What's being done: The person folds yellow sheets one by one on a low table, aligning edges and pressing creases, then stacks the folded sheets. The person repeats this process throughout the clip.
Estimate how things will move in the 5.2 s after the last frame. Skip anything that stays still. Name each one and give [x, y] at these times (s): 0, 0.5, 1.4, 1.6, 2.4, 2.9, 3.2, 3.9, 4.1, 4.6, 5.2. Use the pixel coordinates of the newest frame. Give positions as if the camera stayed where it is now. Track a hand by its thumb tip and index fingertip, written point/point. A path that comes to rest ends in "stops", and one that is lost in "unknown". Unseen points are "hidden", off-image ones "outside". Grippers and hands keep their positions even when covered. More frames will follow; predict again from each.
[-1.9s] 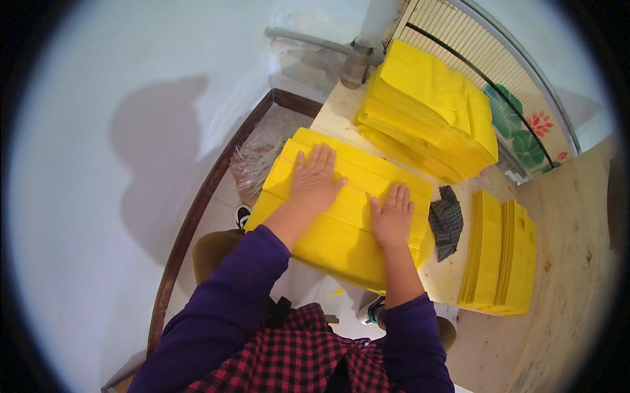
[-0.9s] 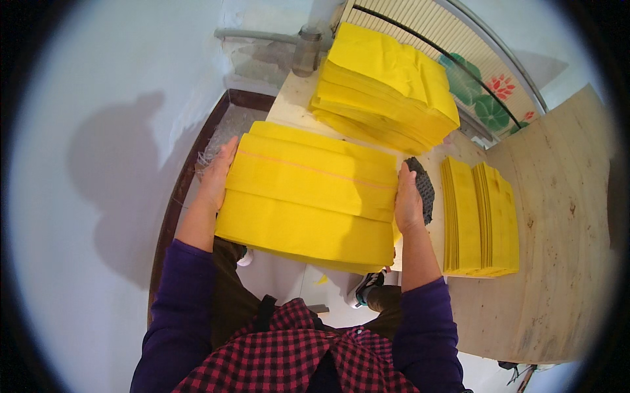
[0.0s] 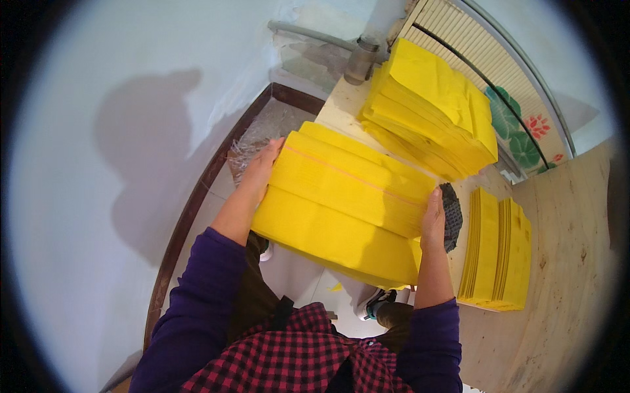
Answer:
left hand: [275, 141]/[286, 141] [272, 164]/[272, 166] [280, 164]/[274, 168] [282, 166]/[278, 169] [279, 165]/[277, 166] [278, 166]/[276, 167] [291, 152]/[290, 141] [375, 173]/[363, 148] [344, 158]/[332, 132] [303, 142]/[288, 123] [268, 170]/[265, 147]
right hand: [432, 192]/[438, 188] [432, 197]/[437, 192] [427, 199]/[431, 192] [425, 198]/[430, 190] [396, 191]/[412, 175] [375, 190]/[401, 175] [374, 190]/[400, 176] [375, 194]/[396, 178] [376, 194]/[400, 181] [394, 201]/[420, 193] [407, 188]/[412, 176]

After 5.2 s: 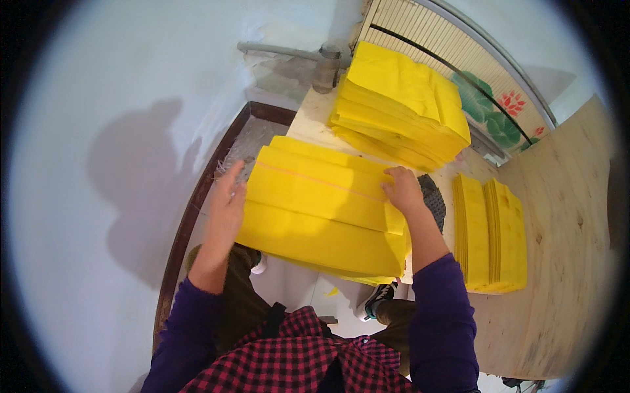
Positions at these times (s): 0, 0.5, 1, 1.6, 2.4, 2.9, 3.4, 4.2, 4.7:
folded yellow paper bundle with pink stripe: [325, 190] [328, 189] [372, 243] [471, 254] [481, 240] [466, 236] [474, 239] stops
left hand: [245, 184]/[240, 163] [302, 225]/[308, 220] [310, 210]/[324, 204] [446, 209]/[445, 202] [461, 190]/[460, 190] [456, 189]/[455, 186] [461, 187]/[451, 170] [460, 197]/[447, 190] [460, 210]/[450, 202]
right hand: [383, 184]/[388, 172] [383, 184]/[387, 177] [418, 247]/[418, 240] [475, 307]/[480, 303] [482, 289]/[484, 285] [474, 294]/[475, 291] [467, 292]/[464, 291] [468, 286]/[461, 289] [473, 288]/[462, 292]

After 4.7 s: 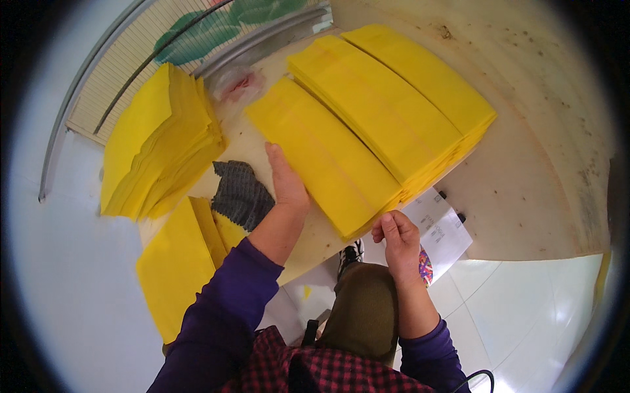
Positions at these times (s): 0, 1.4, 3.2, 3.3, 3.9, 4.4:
batch of flat yellow paper sheets: [182, 265] [182, 265] [182, 272] [181, 273] [180, 275] [175, 277]
left hand: [274, 145]/[280, 138] [221, 314]/[205, 295] [213, 285]/[216, 284] [211, 285]/[215, 284] [216, 284]/[219, 282] [215, 298]/[211, 292]
right hand: [384, 213]/[376, 228] [372, 260]/[367, 273] [362, 253]/[362, 265] [362, 253]/[362, 265] [248, 286]/[241, 271] [220, 273]/[220, 270]

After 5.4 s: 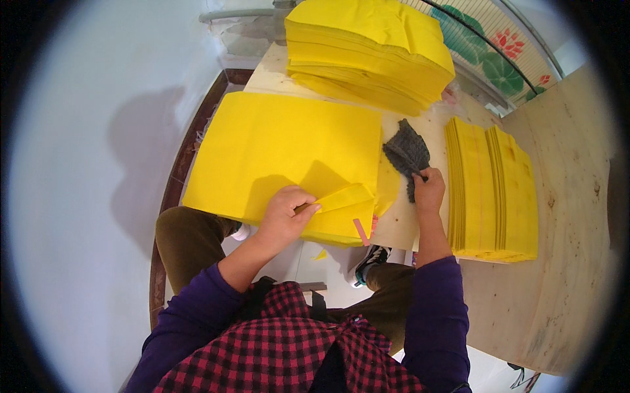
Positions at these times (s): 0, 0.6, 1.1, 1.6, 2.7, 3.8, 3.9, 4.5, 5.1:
batch of flat yellow paper sheets: [290, 155] [283, 157] [283, 156] [285, 157] [288, 156] [283, 150] [284, 149] [282, 150] [272, 149]
left hand: [317, 208]/[311, 207] [321, 226]/[323, 216] [214, 160]/[217, 151] [227, 133]/[232, 123] [233, 130]/[238, 121] [222, 153]/[228, 147] [225, 149]/[231, 144] [222, 149]/[230, 141] [199, 154]/[206, 145]
right hand: [418, 175]/[422, 171] [403, 185]/[401, 180] [355, 167]/[355, 159] [364, 152]/[367, 144] [355, 141]/[358, 133] [362, 168]/[365, 157] [359, 165]/[362, 154] [355, 164]/[357, 154] [379, 188]/[378, 174]

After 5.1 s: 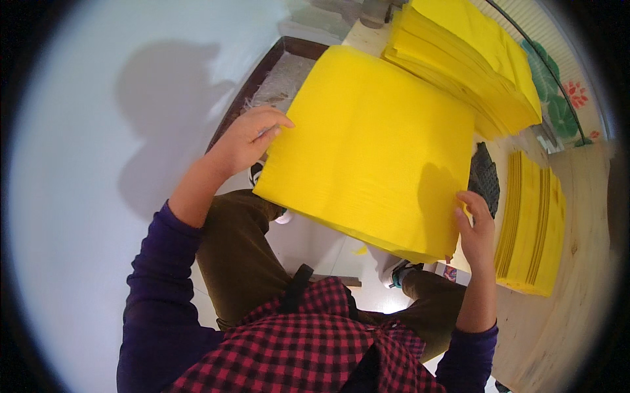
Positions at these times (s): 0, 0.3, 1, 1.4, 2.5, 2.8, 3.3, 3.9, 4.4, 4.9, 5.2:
left hand: [275, 132]/[287, 124] [268, 137]/[279, 127] [264, 135]/[274, 123] [266, 142]/[275, 128] [264, 139]/[268, 134] [264, 137]/[269, 133] [265, 138]/[268, 135] [265, 145]/[272, 135] [268, 146]/[272, 141] [266, 151]/[270, 146] [264, 140]/[262, 143]
right hand: [460, 211]/[461, 197] [464, 230]/[465, 214] [473, 242]/[471, 233] [471, 240]/[469, 232] [458, 229]/[463, 218] [455, 226]/[459, 216] [456, 222]/[459, 216] [462, 225]/[464, 220] [464, 229]/[466, 224] stops

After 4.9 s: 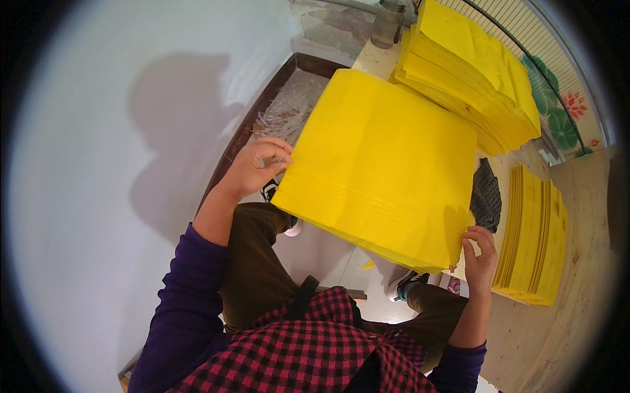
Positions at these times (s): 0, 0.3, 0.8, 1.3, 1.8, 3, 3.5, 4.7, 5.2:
batch of flat yellow paper sheets: [382, 167] [381, 167] [380, 167] [382, 158] [389, 158] [394, 158] [394, 161] [388, 166] [386, 168]
left hand: [282, 165]/[287, 161] [280, 155]/[278, 157] [288, 162]/[283, 165] [289, 149]/[286, 153] [286, 139]/[287, 144] [284, 152]/[282, 156] [286, 161]/[284, 167] [310, 106]/[315, 105] [314, 107]/[317, 103]
right hand: [465, 241]/[466, 236] [467, 242]/[468, 237] [467, 243]/[468, 238] [424, 233]/[429, 219] [340, 190]/[347, 166] [449, 232]/[451, 228] [449, 237]/[452, 231] [478, 211]/[469, 201] [466, 214]/[470, 201]

